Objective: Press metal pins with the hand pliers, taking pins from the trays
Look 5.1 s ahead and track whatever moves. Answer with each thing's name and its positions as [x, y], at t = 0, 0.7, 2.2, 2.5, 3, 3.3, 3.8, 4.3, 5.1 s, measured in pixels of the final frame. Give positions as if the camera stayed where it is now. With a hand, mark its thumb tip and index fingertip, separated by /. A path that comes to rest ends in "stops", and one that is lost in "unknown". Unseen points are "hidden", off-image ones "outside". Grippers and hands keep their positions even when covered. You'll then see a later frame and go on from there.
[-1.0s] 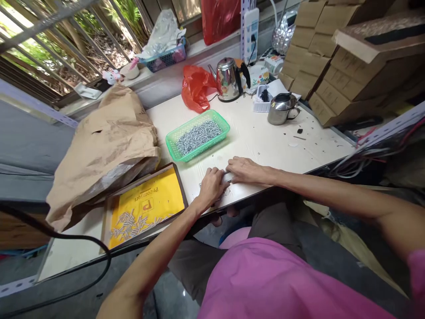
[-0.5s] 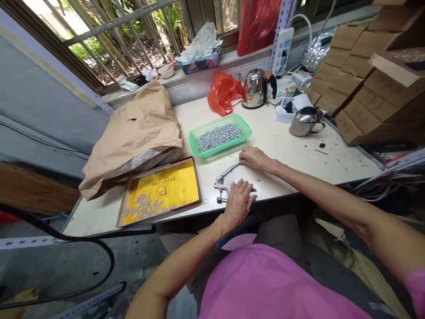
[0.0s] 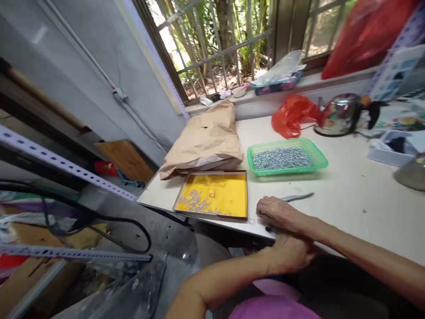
silver hand press pliers: [282, 217] [282, 216] [289, 212] [292, 213] [289, 211] [291, 213] [306, 216] [307, 212] [280, 211]
left hand: [326, 254]/[322, 235] [200, 191]/[201, 194] [286, 222]/[271, 225] [286, 225]/[269, 225] [282, 224]/[267, 224] [274, 221]/[267, 225] [296, 224]/[304, 206] [304, 216]/[299, 211] [319, 237]/[320, 227]
right hand: [261, 212]/[261, 215] [291, 207]/[285, 205] [310, 225]/[307, 226] [309, 228]/[304, 197] [304, 227]/[298, 198] [305, 223]/[306, 211] [311, 232]/[309, 209] [312, 216]/[311, 215] [292, 196]/[288, 194]

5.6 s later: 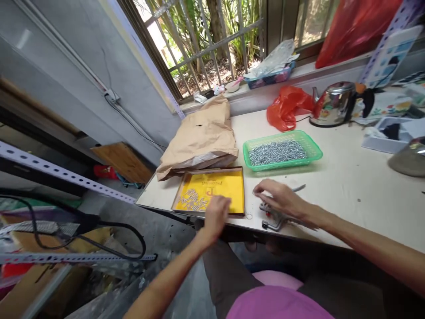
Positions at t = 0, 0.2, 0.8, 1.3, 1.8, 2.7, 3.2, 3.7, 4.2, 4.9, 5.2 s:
silver hand press pliers: [276, 214] [276, 214] [279, 209] [288, 205] [289, 205] [284, 206] [284, 205] [293, 202] [302, 199] [301, 200] [277, 202]
left hand: [228, 203]/[232, 203] [197, 190]/[195, 194] [208, 188]/[208, 190] [282, 211]/[274, 216] [287, 216]/[276, 220] [286, 217]/[275, 222] [289, 217]/[276, 222] [297, 212]/[293, 201] [303, 210]/[302, 194] [305, 207]/[307, 197] [323, 231]/[324, 217]
right hand: [259, 194]/[255, 194] [274, 152]/[271, 151] [295, 215]/[290, 211] [307, 210]/[308, 213] [308, 209]/[308, 212] [305, 214]/[290, 182] [306, 211]/[293, 185] [305, 208]/[303, 196] [314, 210]/[308, 195] [312, 208]/[312, 197] [314, 190]/[313, 189]

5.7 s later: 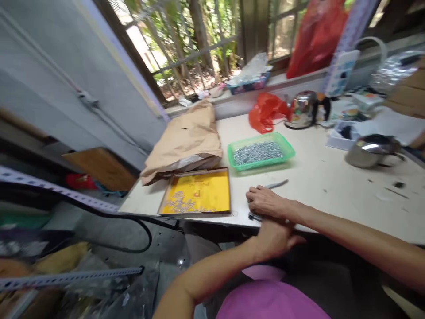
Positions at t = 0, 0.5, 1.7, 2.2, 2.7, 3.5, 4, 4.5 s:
left hand: [306, 241]/[298, 219] [183, 196]/[183, 190] [161, 202]/[166, 204] [194, 190]/[196, 193] [221, 190]/[221, 191] [259, 205]/[251, 212] [259, 211]/[253, 215] [261, 211]/[252, 216]
right hand: [251, 209]/[255, 212] [253, 154]/[253, 154] [232, 191]/[227, 182] [227, 194]/[226, 180] [275, 209]/[269, 205] [285, 208]/[281, 207] [281, 211]/[272, 181] [280, 208]/[277, 190]

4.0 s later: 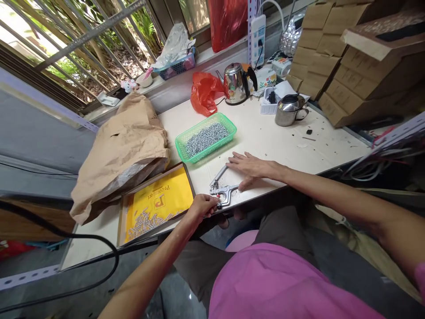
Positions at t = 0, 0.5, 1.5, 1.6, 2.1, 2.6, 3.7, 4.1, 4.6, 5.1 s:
silver hand press pliers: [222, 188] [222, 188] [232, 183] [233, 182] [232, 181] [221, 190] [215, 195] stops
left hand: [222, 199]/[218, 205] [223, 199]/[218, 207] [238, 194]/[232, 174] [237, 193]/[233, 177] [235, 185]/[234, 178] [248, 197]/[247, 186] [177, 175]/[183, 172] [178, 176]/[183, 173] [176, 188]/[179, 182] [189, 227]/[182, 213]
right hand: [241, 191]/[227, 166] [239, 188]/[233, 172] [243, 189]/[234, 175] [242, 187]/[235, 177] [238, 182]/[238, 177] [229, 165]/[228, 165] [200, 146]/[195, 138] [211, 166]/[206, 160] [189, 187]/[191, 177] [188, 187]/[185, 183]

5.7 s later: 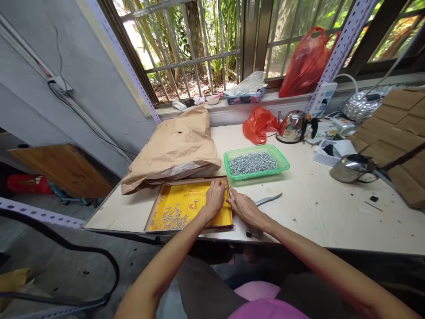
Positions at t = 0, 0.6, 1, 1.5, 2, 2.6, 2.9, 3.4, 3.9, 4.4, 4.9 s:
silver hand press pliers: [257, 216] [259, 215] [262, 211] [263, 210] [263, 210] [263, 212] [261, 212] [261, 213] [262, 212] stops
left hand: [224, 188]/[226, 187] [242, 196]/[240, 196] [264, 216]/[256, 220] [264, 219]/[257, 222] [267, 220]/[256, 226] [266, 224]/[257, 228] [267, 224]/[256, 228] [267, 224]/[257, 229] [261, 225]/[259, 229] [264, 225]/[259, 229] [266, 226]/[260, 230]
right hand: [229, 200]/[228, 189] [285, 226]/[279, 225] [288, 219]/[284, 219] [289, 219]/[285, 218] [289, 219]/[285, 218] [285, 222]/[276, 194] [284, 222]/[267, 191] [284, 222]/[273, 197] [286, 224]/[271, 194] [283, 220]/[273, 195] [284, 225]/[277, 199]

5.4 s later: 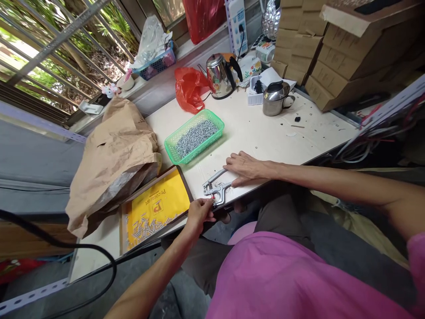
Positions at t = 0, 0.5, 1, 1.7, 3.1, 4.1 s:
silver hand press pliers: [216, 187] [225, 179] [227, 179] [214, 186] [217, 184] [222, 183]
left hand: [216, 199]/[213, 205] [230, 188]/[227, 168] [230, 181]/[229, 180] [246, 192]/[247, 183] [200, 194]/[202, 198] [224, 192]/[217, 201]
right hand: [233, 185]/[230, 172] [237, 188]/[230, 171] [232, 178]/[234, 177] [226, 157]/[228, 157] [233, 180]/[235, 182] [238, 177]/[237, 178]

